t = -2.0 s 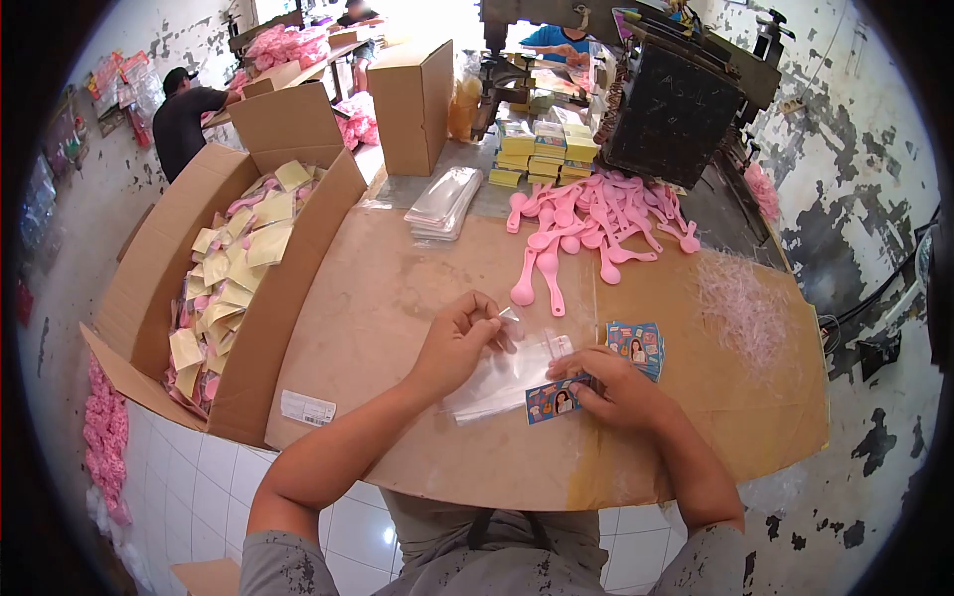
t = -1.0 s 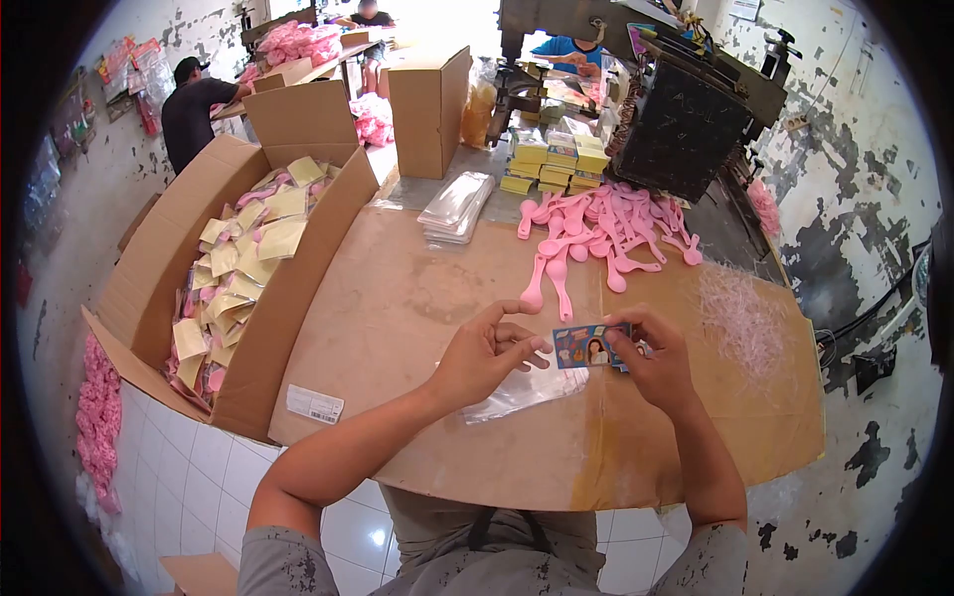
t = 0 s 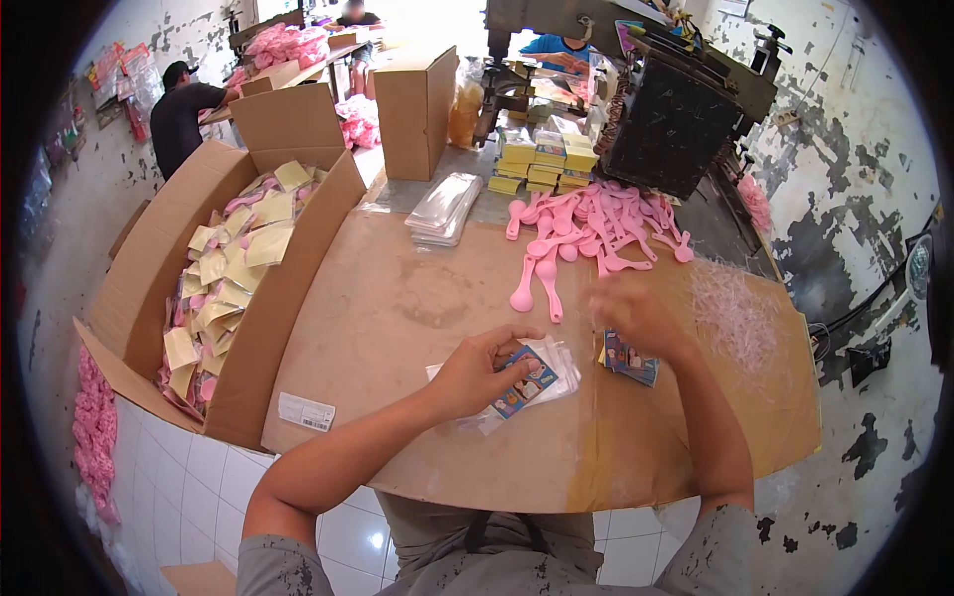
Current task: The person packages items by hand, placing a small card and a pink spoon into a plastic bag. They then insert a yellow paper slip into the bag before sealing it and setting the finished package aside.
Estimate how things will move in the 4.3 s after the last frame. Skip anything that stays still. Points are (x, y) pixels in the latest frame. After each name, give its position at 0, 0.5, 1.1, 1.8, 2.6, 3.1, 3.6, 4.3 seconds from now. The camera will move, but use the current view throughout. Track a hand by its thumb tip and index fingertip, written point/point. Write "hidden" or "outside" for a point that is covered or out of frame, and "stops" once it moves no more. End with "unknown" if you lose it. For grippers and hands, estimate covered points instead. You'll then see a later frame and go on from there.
pink plastic spoon: (523, 288) (523, 288) (523, 288) (523, 288) (523, 288) (523, 288) (522, 302) (595, 306)
right hand: (599, 304)/(591, 290) (659, 227)/(668, 210) (549, 210)/(547, 189) (525, 232)/(526, 208) (523, 231)/(524, 210) (541, 252)/(542, 234) (534, 295)/(521, 287) (589, 324)/(583, 303)

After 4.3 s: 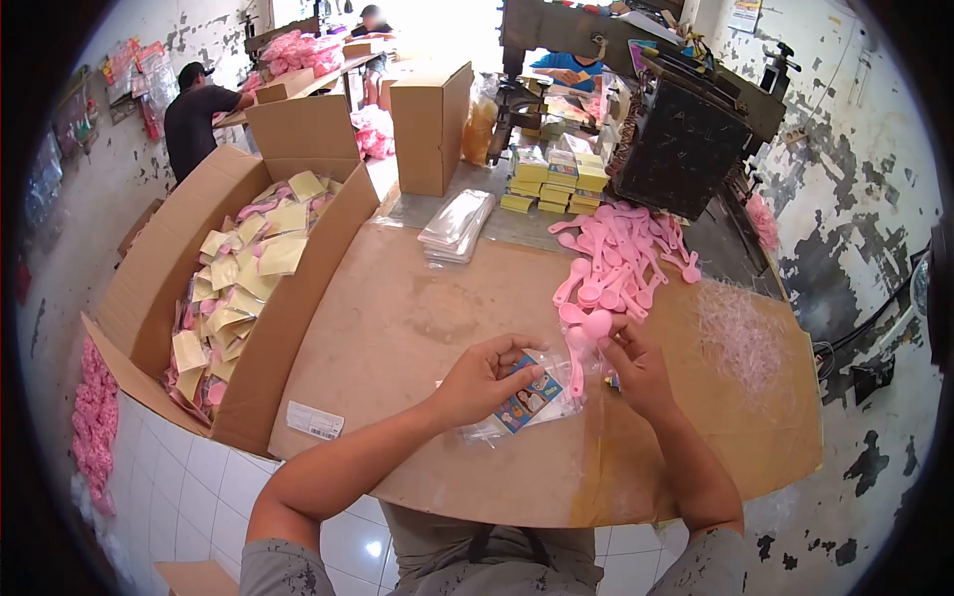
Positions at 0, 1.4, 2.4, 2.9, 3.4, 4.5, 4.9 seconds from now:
blue picture card with yellow back: (526, 395) (526, 402) (524, 416) (535, 427) (563, 423) (540, 432) (543, 418)
clear plastic bag: (523, 396) (524, 403) (525, 416) (536, 424) (560, 417) (542, 425) (545, 409)
pink plastic spoon: (604, 326) (586, 382) (571, 402) (543, 424) (555, 426) (531, 464) (537, 448)
left hand: (540, 371)/(548, 349) (539, 387)/(547, 367) (549, 407)/(554, 386) (553, 408)/(564, 395) (556, 402)/(569, 369) (538, 390)/(546, 344) (537, 382)/(549, 343)
right hand: (597, 344)/(592, 324) (600, 382)/(590, 370) (611, 369)/(568, 352) (618, 386)/(556, 358) (591, 399)/(586, 397) (555, 368)/(556, 347) (634, 326)/(636, 324)

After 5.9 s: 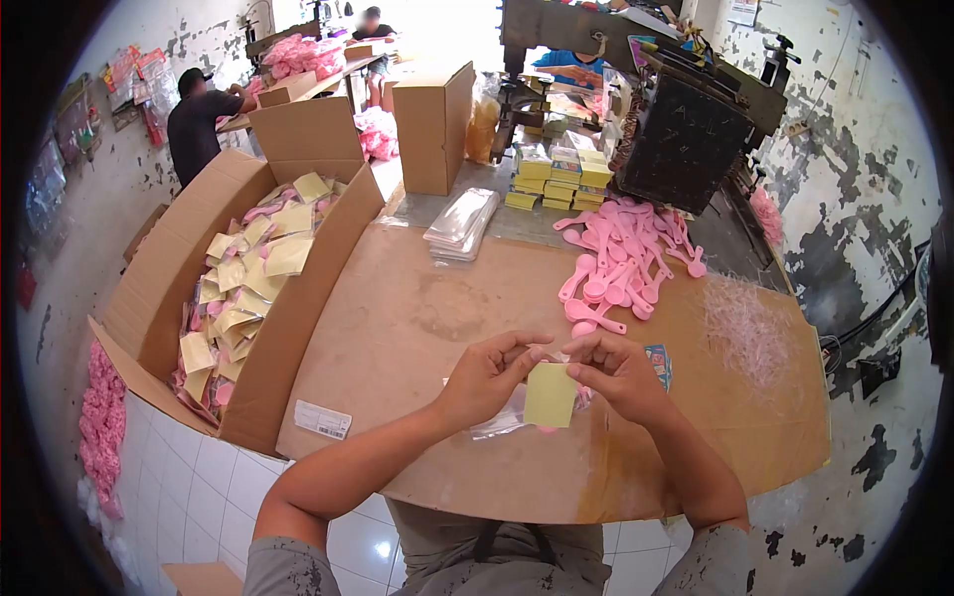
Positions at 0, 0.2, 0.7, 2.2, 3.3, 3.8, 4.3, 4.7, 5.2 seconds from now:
blue picture card with yellow back: (656, 362) (656, 362) (656, 362) (656, 362) (645, 362) (626, 367) (589, 367) (595, 364) (613, 345)
left hand: (539, 356)/(551, 340) (545, 362)/(555, 345) (544, 367)/(554, 357) (541, 363)/(553, 350) (531, 374)/(534, 358) (532, 376)/(533, 366) (531, 350)/(530, 329) (546, 379)/(550, 344) (549, 384)/(553, 341)
right hand: (572, 372)/(565, 354) (577, 371)/(570, 356) (584, 370)/(576, 360) (583, 371)/(576, 347) (659, 361)/(662, 344) (628, 377)/(625, 364) (605, 369)/(600, 355) (615, 357)/(610, 340) (628, 347)/(627, 330)

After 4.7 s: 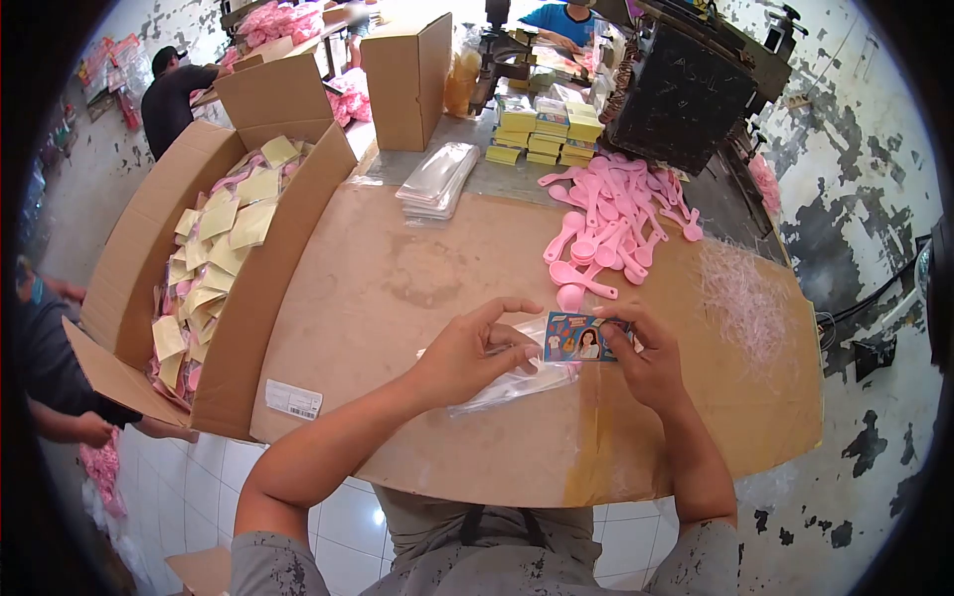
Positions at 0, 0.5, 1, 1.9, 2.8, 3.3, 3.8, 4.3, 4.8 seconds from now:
blue picture card with yellow back: (584, 338) (605, 316) (585, 342) (537, 360) (510, 354) (508, 382) (500, 414) (512, 410) (524, 405)
clear plastic bag: (511, 358) (513, 358) (517, 363) (524, 367) (506, 358) (506, 383) (512, 402) (533, 348) (528, 392)
pink plastic spoon: (571, 301) (571, 301) (571, 301) (571, 301) (585, 310) (551, 345) (499, 406) (531, 365) hidden
left hand: (528, 353)/(533, 312) (532, 357)/(536, 309) (534, 360)/(538, 306) (532, 355)/(536, 303) (523, 334)/(531, 301) (532, 349)/(544, 332) (528, 367)/(555, 347) (538, 370)/(549, 310) (521, 355)/(532, 312)
right hand: (607, 328)/(601, 308) (622, 317)/(620, 298) (610, 329)/(604, 313) (575, 337)/(572, 324) (628, 300)/(618, 298) (582, 311)/(563, 266) (576, 355)/(550, 335) (576, 316)/(571, 302) (538, 337)/(540, 318)

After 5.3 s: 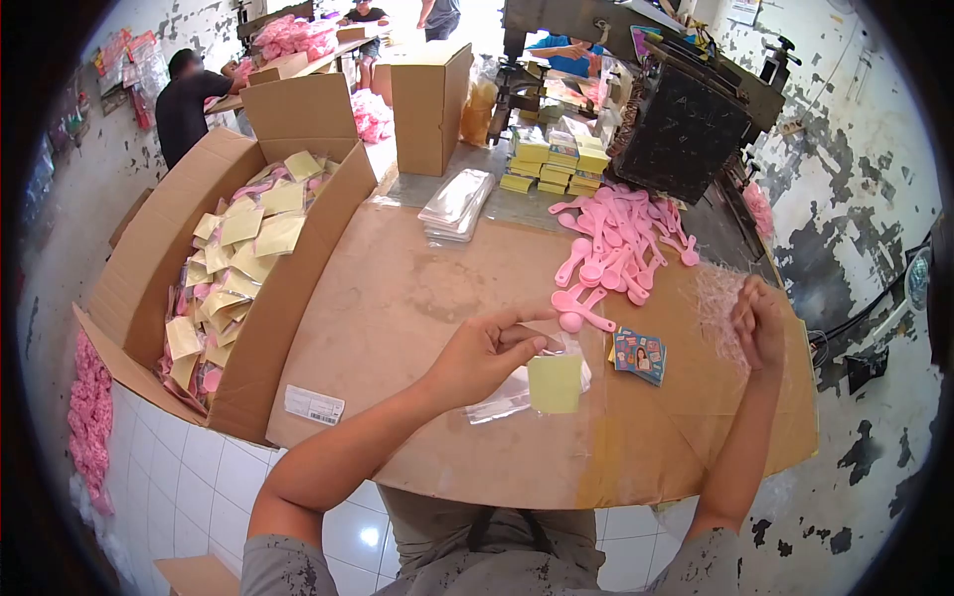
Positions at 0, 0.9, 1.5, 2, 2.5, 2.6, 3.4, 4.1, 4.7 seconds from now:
blue picture card with yellow back: (555, 383) (558, 371) (557, 377) (558, 378) (560, 351) (547, 330) (230, 236) stops
clear plastic bag: (555, 375) (558, 366) (557, 372) (558, 376) (560, 351) (546, 325) (227, 243) stops
pink plastic spoon: hidden hidden (551, 410) (551, 416) (541, 318) (499, 310) (223, 252) stops
blue picture card with yellow back: (641, 355) (641, 355) (641, 355) (641, 355) (641, 355) (641, 355) (643, 344) (594, 331) (558, 374)
clear plastic bag: hidden hidden hidden hidden hidden hidden (530, 366) (523, 337) (506, 328)
left hand: (546, 346)/(557, 314) (546, 338)/(552, 318) (536, 344)/(548, 333) (543, 349)/(552, 335) (545, 338)/(551, 315) (512, 321)/(519, 304) (530, 349)/(531, 335) (525, 321)/(525, 312) (514, 307)/(515, 301)
right hand: (740, 309)/(738, 300) (584, 350)/(575, 334) (596, 344)/(585, 339) (588, 347)/(580, 337) (589, 353)/(581, 331) (611, 336)/(604, 311) (650, 348)/(648, 335) (604, 341)/(601, 319) (571, 375)/(562, 350)

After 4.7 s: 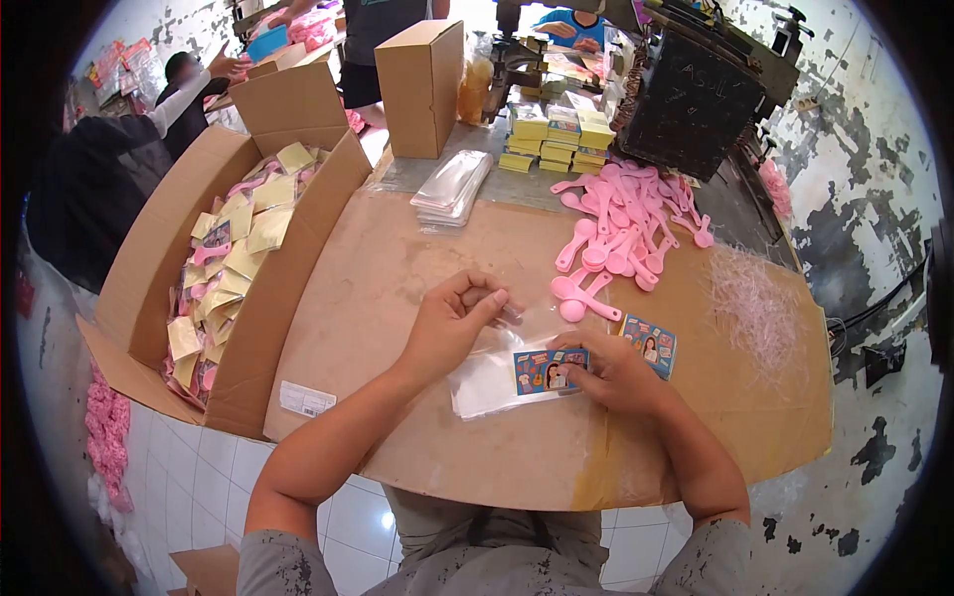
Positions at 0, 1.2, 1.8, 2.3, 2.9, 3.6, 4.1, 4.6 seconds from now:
blue picture card with yellow back: (552, 371) (580, 353) (543, 352) (516, 352) (511, 340) (520, 372) (518, 394) (502, 419)
clear plastic bag: (496, 320) (526, 366) (527, 368) (508, 363) (503, 352) (513, 380) (517, 393) (522, 402)
pink plastic spoon: (580, 297) (580, 297) (580, 297) (579, 296) (573, 293) (572, 325) (571, 337) (515, 402)
left hand: (504, 298)/(506, 291) (536, 355)/(547, 311) (535, 346)/(544, 312) (521, 320)/(527, 300) (518, 315)/(522, 296) (534, 342)/(545, 327) (540, 350)/(553, 336) (539, 371)/(563, 355)
right hand: (569, 370)/(559, 343) (598, 343)/(587, 315) (566, 351)/(560, 322) (600, 306)/(602, 300) (601, 292)/(594, 281) (588, 296)/(578, 287) (588, 298)/(568, 279) (576, 360)/(552, 333)

